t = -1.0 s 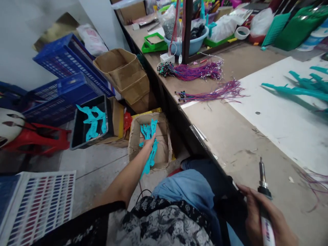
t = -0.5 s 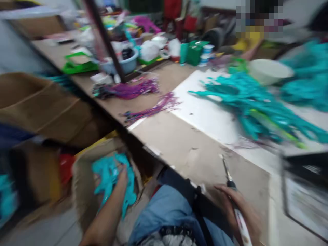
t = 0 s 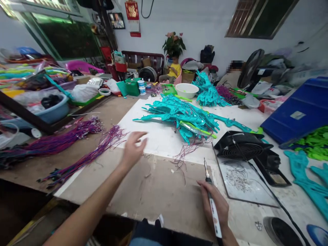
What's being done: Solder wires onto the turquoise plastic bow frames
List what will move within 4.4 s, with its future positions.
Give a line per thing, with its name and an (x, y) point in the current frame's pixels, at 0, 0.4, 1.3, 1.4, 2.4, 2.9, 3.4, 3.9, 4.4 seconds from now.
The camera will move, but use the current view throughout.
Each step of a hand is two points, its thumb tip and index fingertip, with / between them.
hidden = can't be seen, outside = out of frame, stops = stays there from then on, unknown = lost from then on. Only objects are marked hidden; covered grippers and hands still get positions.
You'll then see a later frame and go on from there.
soldering iron: (211, 197) (211, 192) (209, 152) (188, 127) (285, 97) hidden (247, 209) (261, 217) outside
turquoise plastic bow frame: (161, 118) (167, 118) (139, 99) (148, 90) hidden (124, 235) (157, 215) (153, 224) (153, 224)
red and purple wire lead: hidden hidden hidden hidden (222, 130) (222, 189) (196, 200) (189, 197) (152, 231)
right hand: (203, 188)/(200, 183) (204, 191)/(201, 185) (197, 145)/(200, 136) (182, 122)/(184, 118) (240, 90)/(238, 83) (276, 140)/(285, 134) (222, 190)/(213, 186) (219, 197)/(225, 186) outside

